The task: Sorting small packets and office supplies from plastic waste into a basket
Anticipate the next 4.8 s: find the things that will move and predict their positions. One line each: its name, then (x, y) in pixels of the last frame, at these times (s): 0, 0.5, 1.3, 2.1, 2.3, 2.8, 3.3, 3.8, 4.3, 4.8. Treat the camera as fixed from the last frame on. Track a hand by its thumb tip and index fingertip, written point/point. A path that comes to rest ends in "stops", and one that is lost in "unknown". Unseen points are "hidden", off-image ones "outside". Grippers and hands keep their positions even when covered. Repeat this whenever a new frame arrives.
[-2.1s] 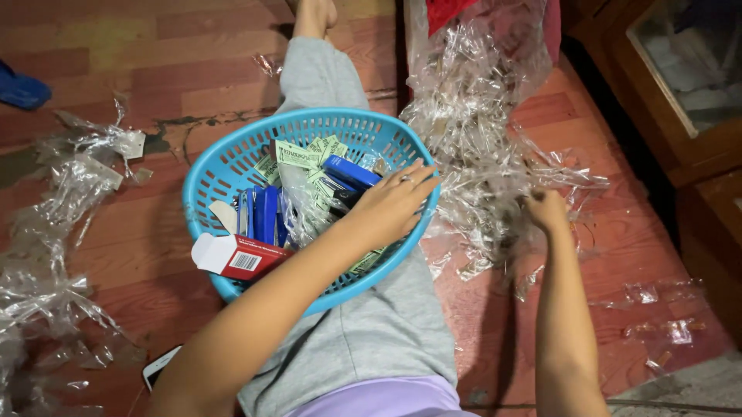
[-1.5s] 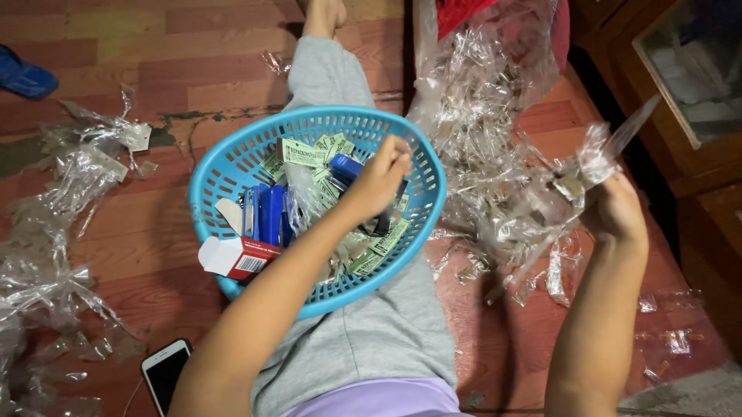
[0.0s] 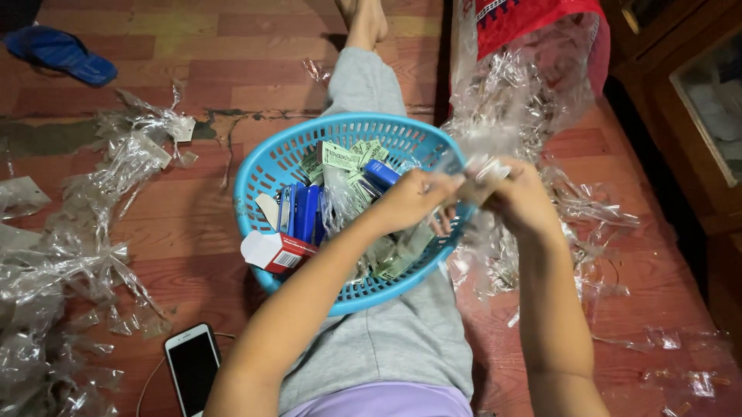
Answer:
bunch of clear plastic packets: (446, 197) (445, 202) (403, 162) (407, 164) (396, 159) (401, 158) (408, 182) (424, 175) (422, 181) (425, 197)
left hand: (452, 179)/(458, 199) (443, 187)/(459, 159) (413, 148)/(427, 163) (430, 154)/(429, 162) (407, 147)/(426, 147) (409, 148)/(422, 141) (423, 160)/(444, 164) (432, 166)/(448, 166) (452, 181)/(460, 172) (430, 174)/(449, 174)
right hand: (481, 177)/(477, 167) (477, 158)/(474, 167) (543, 196)/(530, 205) (430, 142)/(433, 150) (506, 161)/(512, 152) (470, 273)/(478, 269) (429, 222)/(418, 229) (448, 177)/(466, 163) (447, 170)/(455, 160) (445, 171)/(460, 166)

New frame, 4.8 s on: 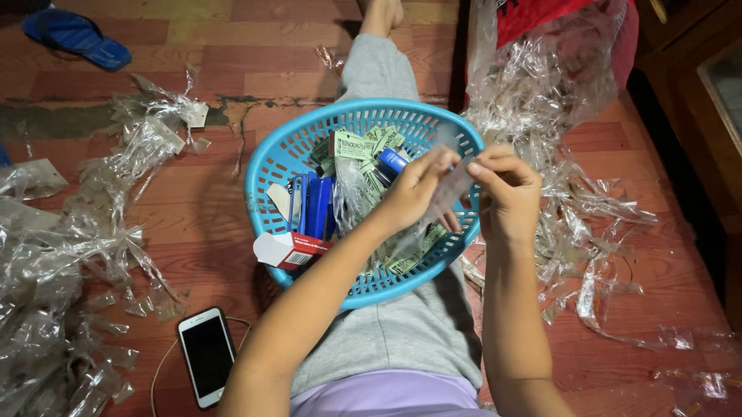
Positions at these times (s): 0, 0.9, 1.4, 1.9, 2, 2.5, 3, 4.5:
bunch of clear plastic packets: (443, 191) (441, 197) (398, 167) (351, 170) (339, 163) (357, 161) (387, 195) (397, 160)
clear packet bundle with green label: (355, 183) (355, 183) (355, 183) (355, 183) (371, 198) (402, 211) (396, 181) (393, 166)
blue stapler: (394, 162) (394, 162) (394, 162) (394, 162) (394, 162) (394, 162) (394, 162) (466, 111)
left hand: (451, 168)/(469, 168) (445, 162)/(464, 179) (409, 134)/(411, 128) (345, 106)/(355, 107) (318, 101)/(331, 102) (382, 103)/(383, 101) (413, 157)/(410, 157) (399, 159)/(399, 155)
right hand: (464, 164)/(480, 160) (458, 158)/(469, 156) (414, 109)/(407, 97) (351, 154)/(350, 119) (362, 154)/(357, 134) (436, 200)/(456, 184) (414, 145)/(434, 134) (443, 116)/(472, 88)

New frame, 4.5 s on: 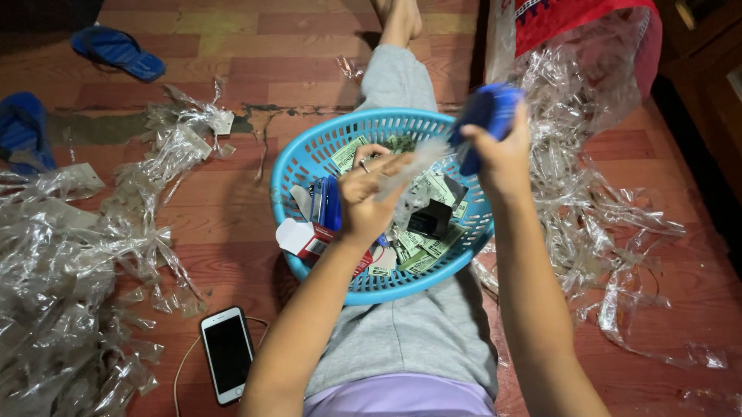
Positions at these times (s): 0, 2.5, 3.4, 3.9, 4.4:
blue stapler: (485, 125) (444, 162) stops
bunch of clear plastic packets: hidden (535, 232) (571, 140) (541, 175) (459, 162)
right hand: (461, 130)/(491, 102) (503, 229)/(517, 220) (574, 137)/(559, 142) (634, 109)/(614, 120) (530, 165)/(564, 140)

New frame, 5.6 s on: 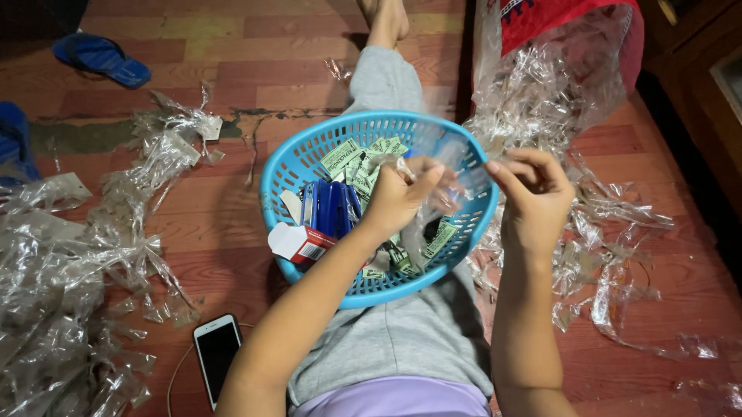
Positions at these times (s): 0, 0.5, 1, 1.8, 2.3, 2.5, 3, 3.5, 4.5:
bunch of clear plastic packets: (431, 185) (449, 181) (457, 189) (459, 187) (628, 262) (596, 272) (457, 189) (326, 167) (391, 159)
green paper label: hidden hidden hidden hidden hidden hidden hidden (376, 192) (466, 132)
left hand: (450, 172)/(453, 178) (474, 182)/(473, 176) (451, 162)/(469, 161) (452, 162)/(471, 170) (572, 104)/(558, 154) (628, 187)/(656, 204) (475, 151)/(486, 166) (318, 116)/(340, 123) (387, 143)/(405, 156)
right hand: (482, 161)/(507, 148) (463, 164)/(482, 150) (477, 173)/(493, 169) (480, 162)/(496, 163) (736, 267)/(729, 273) (664, 240)/(687, 259) (484, 121)/(510, 114) (378, 209)/(364, 193) (467, 123)/(474, 97)

